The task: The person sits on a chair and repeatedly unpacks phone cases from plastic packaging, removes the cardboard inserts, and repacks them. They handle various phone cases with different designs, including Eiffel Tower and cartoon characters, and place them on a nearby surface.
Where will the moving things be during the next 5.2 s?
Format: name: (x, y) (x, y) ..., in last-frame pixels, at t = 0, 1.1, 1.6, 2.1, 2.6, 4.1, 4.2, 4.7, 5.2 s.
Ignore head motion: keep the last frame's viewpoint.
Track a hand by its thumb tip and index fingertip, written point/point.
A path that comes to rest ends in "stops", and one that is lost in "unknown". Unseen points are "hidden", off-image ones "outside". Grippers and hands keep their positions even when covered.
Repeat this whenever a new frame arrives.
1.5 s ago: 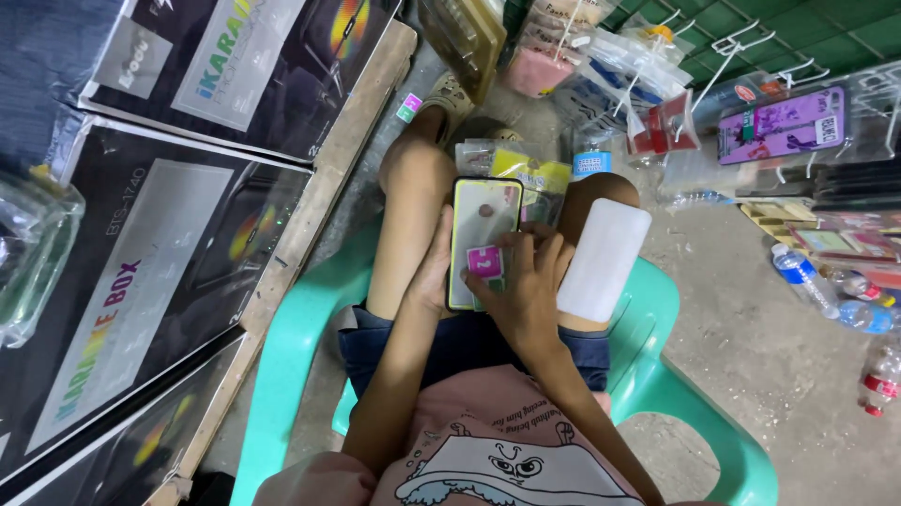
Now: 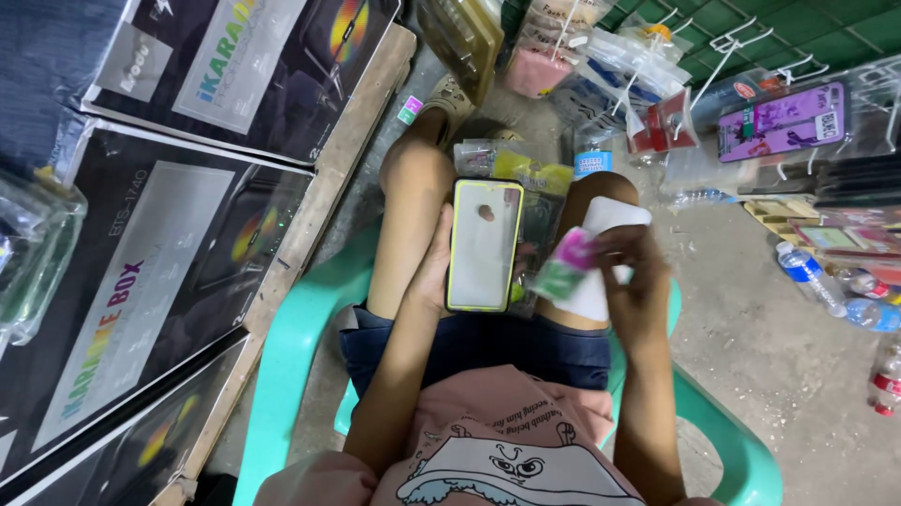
yellow SpongeBob phone case: (484, 245) (478, 249) (479, 247) (482, 248) (474, 243) (465, 224) (463, 224) (455, 239) (455, 229)
yellow-edged glass screen protector: (484, 245) (478, 249) (479, 250) (489, 263) (557, 246) (512, 228) (508, 227) (535, 238) (529, 234)
pink and green wipe packets: (566, 266) (611, 269) stops
left hand: (443, 205)/(508, 210) (436, 209)/(498, 209) (436, 212)/(491, 212) (457, 226)/(494, 216) (460, 230)/(476, 198) (425, 197)/(488, 188) (421, 198)/(484, 186) (461, 241)/(472, 202) (410, 197)/(464, 183)
right hand: (598, 257)/(603, 243) (496, 260)/(522, 225) (498, 257)/(526, 219) (484, 259)/(534, 218) (576, 240)/(577, 223) (545, 258)/(544, 215) (542, 256)/(543, 219) (563, 245)/(558, 223) (555, 247)/(559, 225)

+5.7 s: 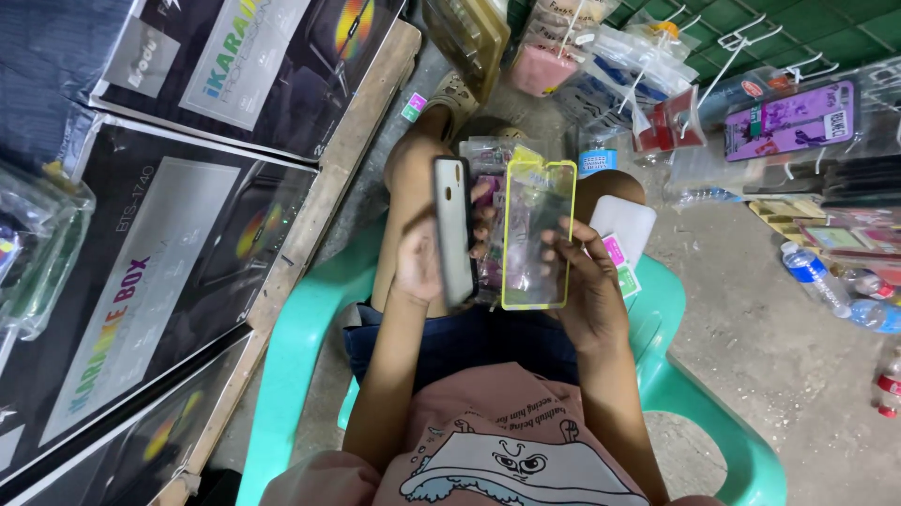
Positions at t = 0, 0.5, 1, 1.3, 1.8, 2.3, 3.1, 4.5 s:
yellow SpongeBob phone case: (452, 232) (473, 226) (468, 224) (456, 238) (472, 239) (471, 238) (470, 238) (467, 231)
yellow-edged glass screen protector: (538, 235) (545, 231) (519, 230) (513, 234) (546, 211) (479, 237) (471, 240) (467, 231)
pink and green wipe packets: (619, 264) (619, 264) (619, 264) (619, 264) (619, 264) (619, 264) (619, 264) (485, 257)
left hand: (425, 204)/(480, 187) (461, 230)/(482, 194) (424, 193)/(489, 180) (427, 202)/(488, 193) (465, 226)/(492, 198) (419, 196)/(489, 193) stops
right hand: (566, 245)/(566, 225) (573, 247)/(575, 225) (541, 258)/(545, 221) (537, 264)/(543, 232) (561, 255)/(572, 227) (508, 265)/(515, 237) (495, 261)/(507, 240) (458, 269)/(493, 251)

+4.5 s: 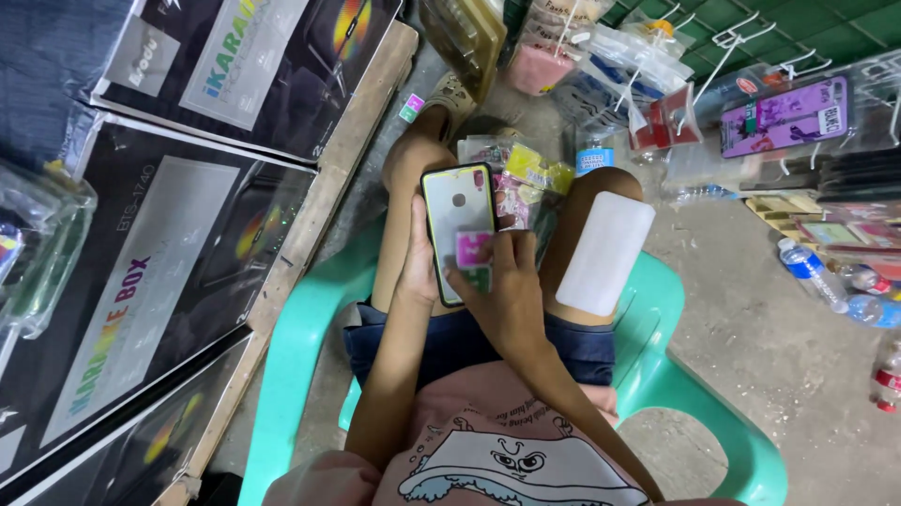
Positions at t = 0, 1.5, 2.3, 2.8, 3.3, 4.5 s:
yellow SpongeBob phone case: (462, 232) (465, 233) (469, 236) (481, 222) (546, 212) (585, 210)
white foam insert: (605, 254) (476, 255) (465, 237) (480, 222) (551, 210) (592, 208)
clear plastic bag with yellow header: (528, 200) (528, 200) (528, 200) (528, 200) (512, 214) (441, 186)
left hand: (411, 198)/(477, 188) (412, 197)/(480, 189) (427, 199)/(485, 191) (432, 199)/(451, 183) (503, 260)/(485, 199) (473, 253)/(488, 212)
right hand: (452, 271)/(487, 252) (456, 274)/(489, 224) (459, 264)/(476, 213) (511, 262)/(508, 248) (569, 246)/(544, 241) (584, 249)/(533, 244)

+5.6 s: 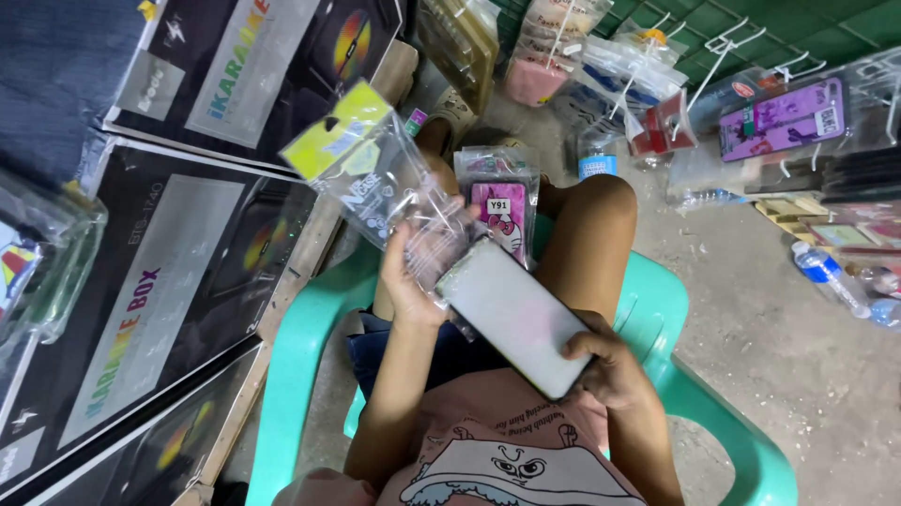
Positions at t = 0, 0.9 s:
yellow SpongeBob phone case: (515, 318) (461, 247)
white foam insert: (515, 318) (461, 247)
clear plastic bag with yellow header: (384, 201) (434, 220)
left hand: (402, 225)/(434, 183) (432, 236)/(484, 197)
right hand: (575, 347)/(555, 316) (507, 325)/(526, 281)

